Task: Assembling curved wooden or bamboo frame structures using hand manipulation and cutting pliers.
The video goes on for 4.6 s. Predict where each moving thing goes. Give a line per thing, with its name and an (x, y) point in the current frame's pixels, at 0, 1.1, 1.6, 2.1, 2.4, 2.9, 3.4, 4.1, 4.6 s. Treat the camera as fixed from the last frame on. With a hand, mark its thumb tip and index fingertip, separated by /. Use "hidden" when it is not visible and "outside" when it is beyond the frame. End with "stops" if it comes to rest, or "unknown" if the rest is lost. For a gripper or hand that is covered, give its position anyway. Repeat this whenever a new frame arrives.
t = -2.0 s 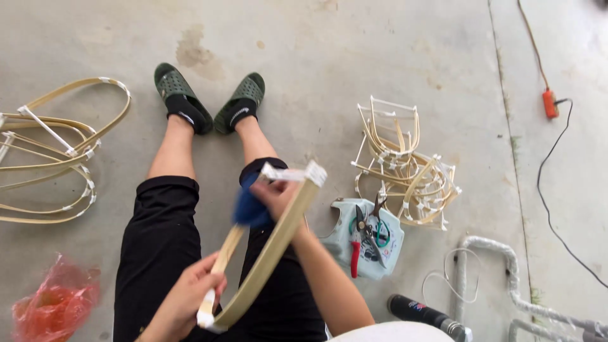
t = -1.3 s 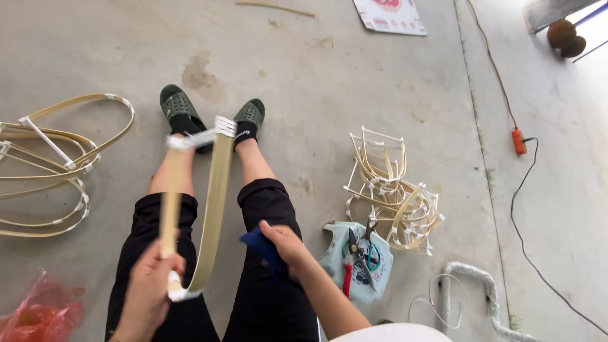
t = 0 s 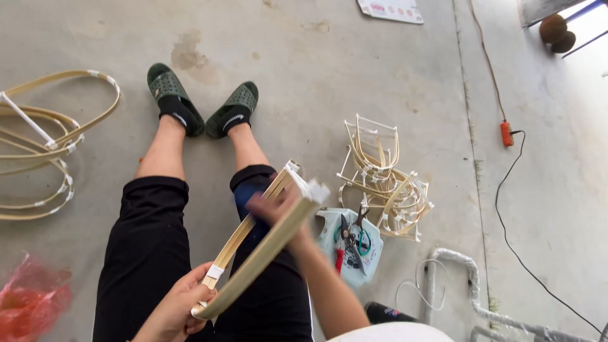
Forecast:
U-shaped bamboo frame with white crossbar: (261, 242) (227, 232) (177, 279) (146, 308) (185, 294) (220, 314) (229, 315) (236, 318) (241, 318)
dark blue cloth: (249, 201) (238, 270) (310, 279) (362, 230) (367, 241) stops
red-handled cutting pliers: (345, 245) (345, 245) (345, 245) (345, 245) (345, 232) (288, 253) (255, 288) (259, 287) (262, 286)
left hand: (213, 290)/(224, 268) (149, 207)/(154, 183) unknown
right hand: (255, 201)/(276, 173) (261, 255)/(262, 258) (291, 284)/(288, 266) (341, 244)/(357, 236) (323, 262)/(349, 250) (283, 312)/(277, 283) (270, 330)/(268, 308) (285, 339)/(262, 279) (285, 334)/(264, 280)

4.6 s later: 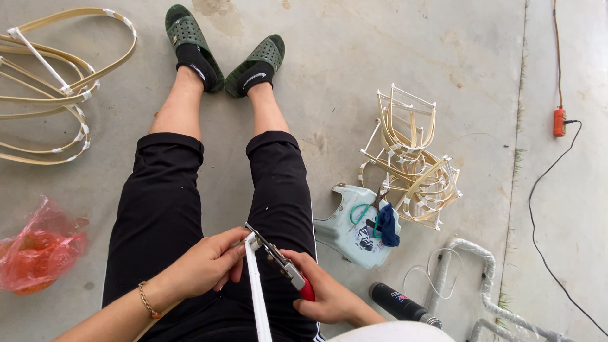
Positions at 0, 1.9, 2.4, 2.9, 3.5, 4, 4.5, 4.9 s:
red-handled cutting pliers: (284, 264) (354, 231) stops
U-shaped bamboo frame with white crossbar: (407, 122) (407, 122) (402, 130) (339, 146) (299, 172) (268, 186) (240, 171) (237, 156)
U-shaped bamboo frame with white crossbar: hidden hidden hidden (317, 145) (321, 165) stops
right hand: (297, 306)/(282, 251) (346, 219)/(359, 215) (366, 164)/(389, 152) (301, 187)/(304, 183) (337, 232)/(313, 236) (303, 234)/(303, 218) (263, 210)/(262, 202) unknown

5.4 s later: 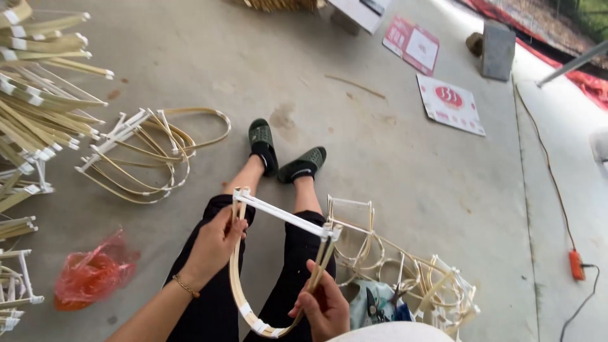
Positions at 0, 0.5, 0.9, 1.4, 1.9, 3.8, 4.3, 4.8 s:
dark blue cloth: (402, 313) (402, 313) (402, 313) (402, 313) (402, 313) (301, 221) (299, 224) (298, 227)
U-shaped bamboo frame with white crossbar: (280, 261) (281, 254) (300, 260) (324, 254) (304, 218) (289, 246) (310, 193) hidden
left hand: (243, 221)/(244, 215) (239, 218)/(239, 207) (255, 271)/(262, 236) (271, 276)/(276, 237) (250, 251)/(249, 232) (249, 280)/(260, 269) (238, 219)/(251, 206) unknown
right hand: (304, 294)/(312, 264) (308, 295)/(316, 267) (324, 276)/(317, 258) (333, 274)/(330, 251) (368, 278)/(365, 268) (293, 222)/(303, 211) unknown

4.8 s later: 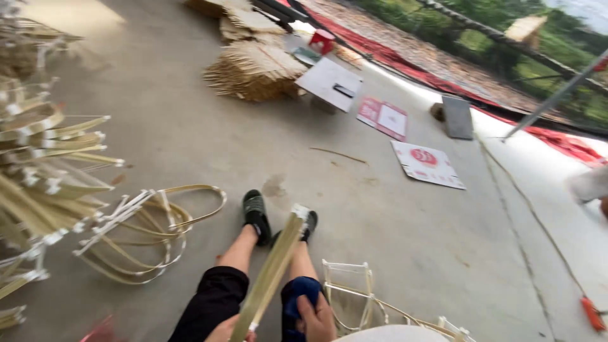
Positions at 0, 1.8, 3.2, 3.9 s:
dark blue cloth: (301, 296) (348, 274) (327, 294) (335, 278)
U-shaped bamboo frame with white crossbar: hidden hidden (283, 281) (298, 303)
right hand: (300, 299)/(299, 291) (350, 267)/(349, 252) (317, 321)/(315, 310) (323, 287)/(321, 285)

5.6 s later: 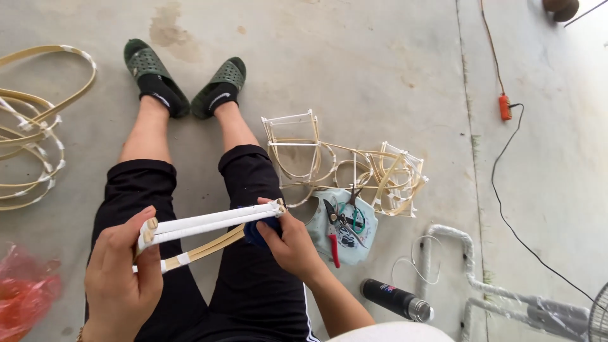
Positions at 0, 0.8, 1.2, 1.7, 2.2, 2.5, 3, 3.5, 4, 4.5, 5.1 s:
dark blue cloth: (258, 231) (351, 214) (358, 235) (358, 235) (358, 235) (358, 235) (360, 238) (330, 220) (240, 164) (238, 238) (249, 221)
U-shaped bamboo frame with white crossbar: (209, 236) (91, 133) (62, 133) stops
U-shaped bamboo frame with white crossbar: (293, 166) (293, 166) (290, 174) (313, 140) (210, 214) (201, 213) (243, 206) (209, 192) (217, 199) (180, 156) (208, 200)
left hand: (153, 234)/(147, 215) (101, 216)/(73, 194) (122, 254)/(100, 241) (167, 235)/(149, 214) (203, 216)/(210, 204) (204, 221)/(209, 212) (186, 248)/(191, 237) (204, 249)/(213, 242) (208, 259)/(222, 239) (146, 223)/(138, 208) (205, 242)/(220, 228)
right hand: (260, 225)/(263, 199) (341, 225)/(349, 214) (306, 184)/(322, 178) (331, 188)/(331, 183) (283, 270)/(287, 250) (270, 273)/(273, 250) (333, 213)/(342, 206) (333, 213)/(333, 208) (227, 188)/(245, 157) (237, 218)/(224, 202) (244, 206)/(249, 186)

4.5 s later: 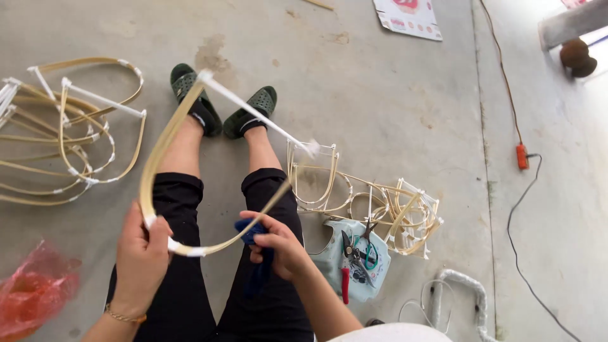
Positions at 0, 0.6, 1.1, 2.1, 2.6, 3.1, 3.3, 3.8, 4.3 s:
dark blue cloth: (257, 249) (268, 234) (250, 239) (258, 264) (318, 235) (367, 259) stops
U-shaped bamboo frame with white crossbar: (220, 166) (247, 207) (268, 229) (218, 237) (178, 170) (153, 127) stops
U-shaped bamboo frame with white crossbar: (313, 174) (313, 174) (313, 174) (313, 174) (313, 174) (313, 174) (307, 171) (290, 171) (233, 230)
left hand: (171, 228)/(165, 213) (223, 251)/(236, 239) (228, 272)/(240, 254) (168, 196)/(173, 180) unknown
right hand: (255, 230)/(244, 214) (264, 219)/(269, 200) (250, 218)/(275, 184) (259, 265)/(268, 256) (309, 242)/(313, 233) (316, 229)/(321, 219) (296, 213)/(295, 205) (264, 240)/(260, 230) (284, 224)/(295, 193)

